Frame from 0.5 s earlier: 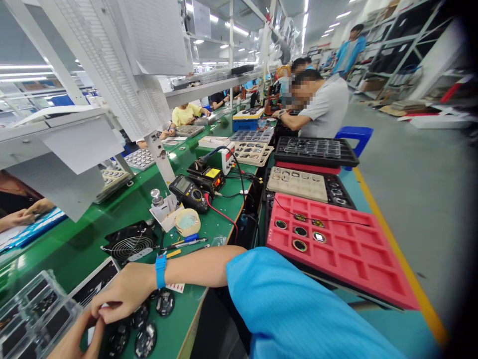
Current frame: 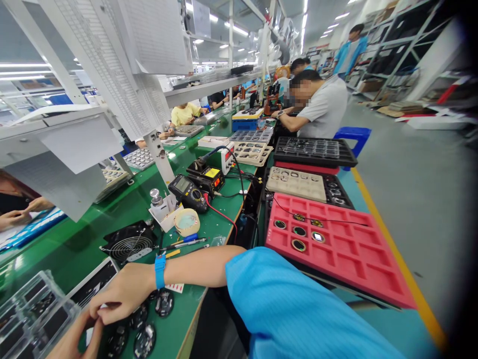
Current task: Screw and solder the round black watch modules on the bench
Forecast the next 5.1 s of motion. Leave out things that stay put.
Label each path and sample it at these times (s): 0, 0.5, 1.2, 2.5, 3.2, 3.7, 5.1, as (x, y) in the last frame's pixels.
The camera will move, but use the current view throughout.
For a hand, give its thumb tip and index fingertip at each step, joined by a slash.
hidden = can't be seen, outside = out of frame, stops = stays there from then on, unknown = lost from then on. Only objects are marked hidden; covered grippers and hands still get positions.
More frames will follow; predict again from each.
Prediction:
black tweezers: hidden hidden hidden (188, 255) (192, 275) (195, 301) (180, 347)
right hand: (97, 314)/(93, 314) (99, 313)/(94, 312) (111, 303)/(105, 310) (187, 256)/(188, 254) (186, 282)/(191, 274) (187, 310)/(186, 309) (166, 351)/(150, 358)

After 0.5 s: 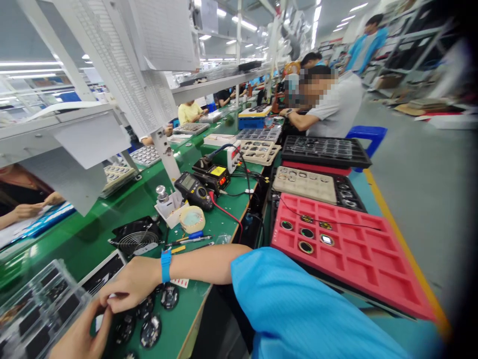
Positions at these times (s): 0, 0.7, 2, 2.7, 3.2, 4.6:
black tweezers: hidden hidden (195, 251) (199, 270) (202, 296) (186, 339)
right hand: (109, 300)/(105, 299) (120, 292)/(115, 298) (193, 252)/(194, 250) (193, 277)/(198, 270) (193, 303)/(192, 303) (173, 341)/(157, 346)

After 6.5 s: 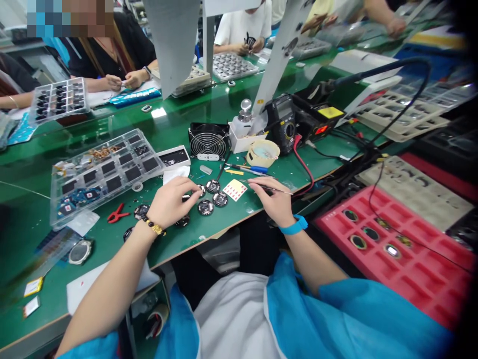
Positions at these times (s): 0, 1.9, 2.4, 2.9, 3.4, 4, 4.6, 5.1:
black tweezers: (269, 187) hidden hidden (249, 191) (255, 188) (252, 196) (246, 210) (242, 215)
left hand: (202, 193)/(200, 195) (187, 176)/(190, 178) (187, 174)/(190, 176) (187, 177)/(190, 178) (185, 178)/(189, 180) (219, 216)/(223, 206) stops

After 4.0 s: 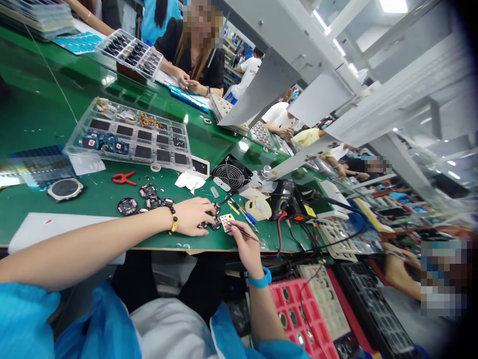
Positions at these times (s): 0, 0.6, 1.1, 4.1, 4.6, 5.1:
black tweezers: (244, 232) (235, 241) (231, 243) hidden hidden (252, 213)
right hand: (234, 226)/(228, 223) (225, 234)/(220, 229) (222, 237)/(217, 229) unknown

